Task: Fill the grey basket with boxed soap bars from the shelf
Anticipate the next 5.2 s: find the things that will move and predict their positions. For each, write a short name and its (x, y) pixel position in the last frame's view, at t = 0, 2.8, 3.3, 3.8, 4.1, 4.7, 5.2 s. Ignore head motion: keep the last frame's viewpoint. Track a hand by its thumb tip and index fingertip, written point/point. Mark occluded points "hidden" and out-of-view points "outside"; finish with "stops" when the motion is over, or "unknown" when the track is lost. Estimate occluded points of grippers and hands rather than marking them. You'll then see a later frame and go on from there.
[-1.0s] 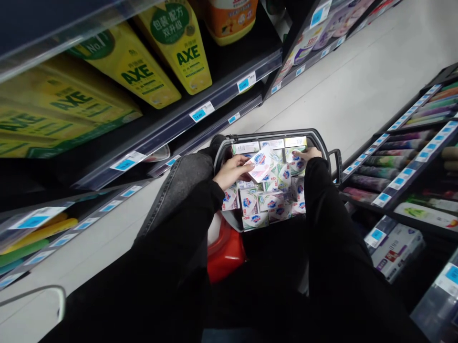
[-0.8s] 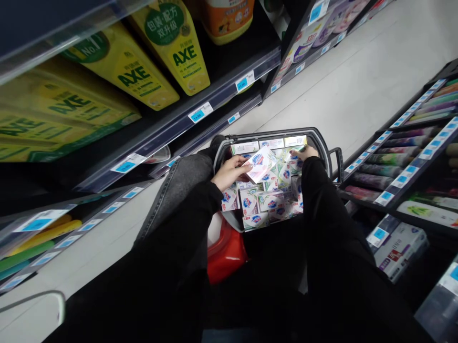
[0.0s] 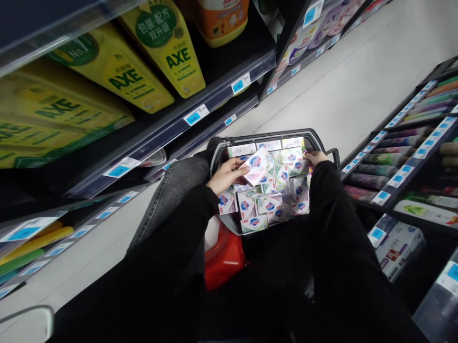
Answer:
bunch of white and pink soap boxes: (257, 167) (245, 160) (259, 143) (250, 142) (245, 133) (251, 141) (249, 139)
white and pink soap box: hidden hidden hidden (298, 178) (314, 180) (327, 172) (326, 175)
left hand: (253, 170)/(247, 166) (243, 163)/(237, 163) (256, 146)/(249, 143) (247, 144)/(237, 144) (244, 145)/(241, 135) (251, 149)/(255, 131) (249, 147)/(254, 128)
right hand: (301, 155)/(303, 157) (299, 154)/(301, 155) (308, 155)/(307, 156) (292, 180)/(306, 179) (314, 174)/(323, 179) (316, 170)/(332, 168) (317, 173)/(334, 172)

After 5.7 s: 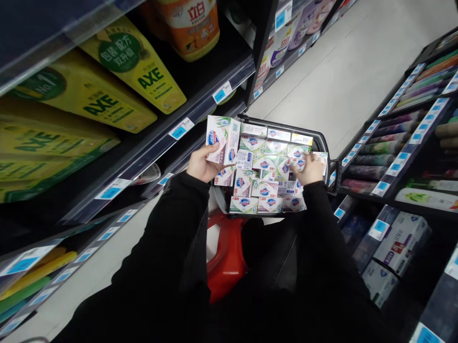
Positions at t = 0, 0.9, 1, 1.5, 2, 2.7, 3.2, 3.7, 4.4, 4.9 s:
bunch of white and pink soap boxes: (223, 140) (225, 123) (230, 128) (235, 141) (213, 131) stops
white and pink soap box: (320, 164) (318, 164) (318, 164) (318, 164) (318, 164) (318, 164) (318, 164) (323, 158) (321, 153) (290, 168)
white and pink soap box: (296, 165) (329, 210) (336, 229) (292, 189) (264, 175) (222, 135) (225, 135) (226, 140) stops
left hand: (220, 144)/(229, 135) (221, 129)/(233, 120) (227, 133)/(238, 122) (235, 131)/(246, 127) (204, 116)/(223, 117) (200, 117)/(217, 116) (203, 118)/(218, 115) (205, 118)/(217, 116) (209, 121)/(218, 120) (205, 117)/(220, 120)
right hand: (288, 165)/(301, 154) (347, 198)/(326, 187) (354, 220)/(328, 200) (276, 172)/(285, 170) (264, 174)/(270, 160) (252, 151)/(250, 133) (251, 151)/(250, 135) (304, 147)/(323, 143) (312, 156)/(328, 148) (276, 160)/(291, 152)

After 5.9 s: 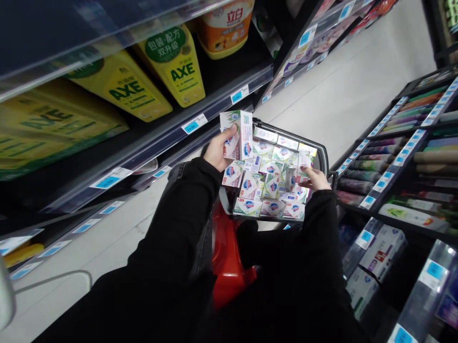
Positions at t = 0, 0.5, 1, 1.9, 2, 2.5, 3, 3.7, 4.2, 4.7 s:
white and pink soap box: (303, 167) (277, 151) (298, 150) (287, 163) (287, 163) (279, 161) (264, 143) stops
white and pink soap box: hidden hidden hidden hidden hidden hidden hidden hidden (295, 174) (287, 151)
right hand: (300, 166)/(304, 168) (281, 161)/(280, 145) (294, 163)/(298, 146) (286, 174)/(296, 167) (282, 172)/(293, 169) (277, 173)/(282, 160) (265, 156)/(266, 139) (274, 158)/(283, 143) (290, 185)/(298, 176) (293, 165)/(287, 150)

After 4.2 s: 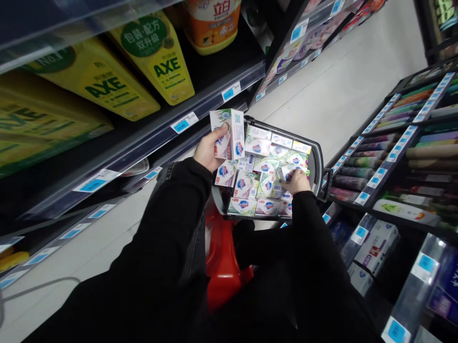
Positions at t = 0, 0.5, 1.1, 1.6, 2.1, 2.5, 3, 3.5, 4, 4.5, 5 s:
white and pink soap box: (289, 172) (281, 149) stops
white and pink soap box: (243, 185) (243, 185) (243, 185) (243, 184) (301, 164) (301, 155) stops
white and green soap box: hidden hidden hidden hidden (268, 206) (268, 206) (268, 206) (264, 203) (275, 166) (262, 169) (252, 164)
right hand: (284, 184)/(293, 175) (287, 163)/(281, 148) (283, 161)/(279, 144) (235, 182)/(253, 173) (296, 175)/(302, 163) (303, 167)/(300, 151) (277, 188)/(281, 173) (245, 211)/(246, 192) (266, 174)/(275, 167) (264, 181)/(266, 164) (257, 170)/(255, 157)

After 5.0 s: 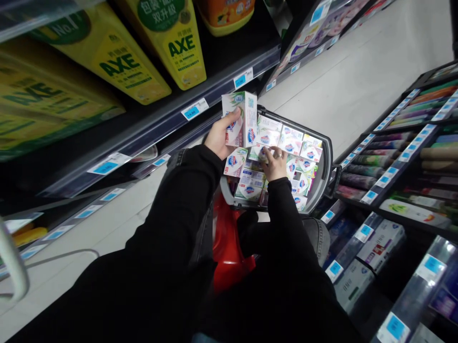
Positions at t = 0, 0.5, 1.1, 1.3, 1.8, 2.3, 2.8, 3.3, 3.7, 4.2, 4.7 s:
white and pink soap box: hidden (248, 165) (257, 184) (275, 178) (252, 175) stops
white and pink soap box: hidden hidden hidden hidden hidden (276, 199) (276, 199) (273, 197) (282, 170) (284, 162) (284, 163)
right hand: (265, 162)/(263, 148) (243, 169)/(249, 147) (253, 195)/(264, 166) (270, 190)/(284, 163) (246, 185)/(246, 163) (239, 181)/(251, 165) (245, 177)/(261, 165) (268, 207)/(268, 190) (282, 162)/(290, 166) (274, 169)/(288, 162) (283, 164)/(295, 162)

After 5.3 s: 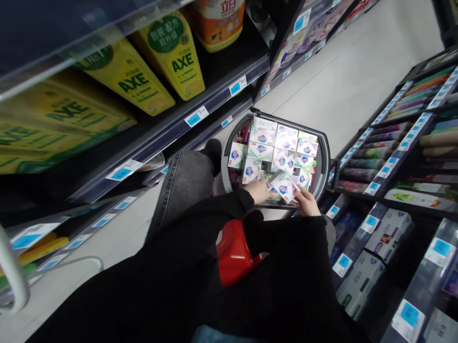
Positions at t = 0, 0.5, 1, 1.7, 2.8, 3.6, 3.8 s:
bunch of white and pink soap boxes: (282, 185) (269, 182) stops
left hand: (275, 190)/(271, 184) (247, 176)/(242, 170) (246, 174)/(242, 166) (245, 190)/(237, 174) (247, 186)/(250, 162) (238, 190)/(236, 168) (241, 198)/(239, 195)
right hand: (293, 189)/(291, 184) (277, 181)/(280, 175) (286, 188)/(292, 178) (288, 205)/(294, 191) (273, 189)/(282, 175) (262, 208)/(263, 194) (260, 199)/(258, 190)

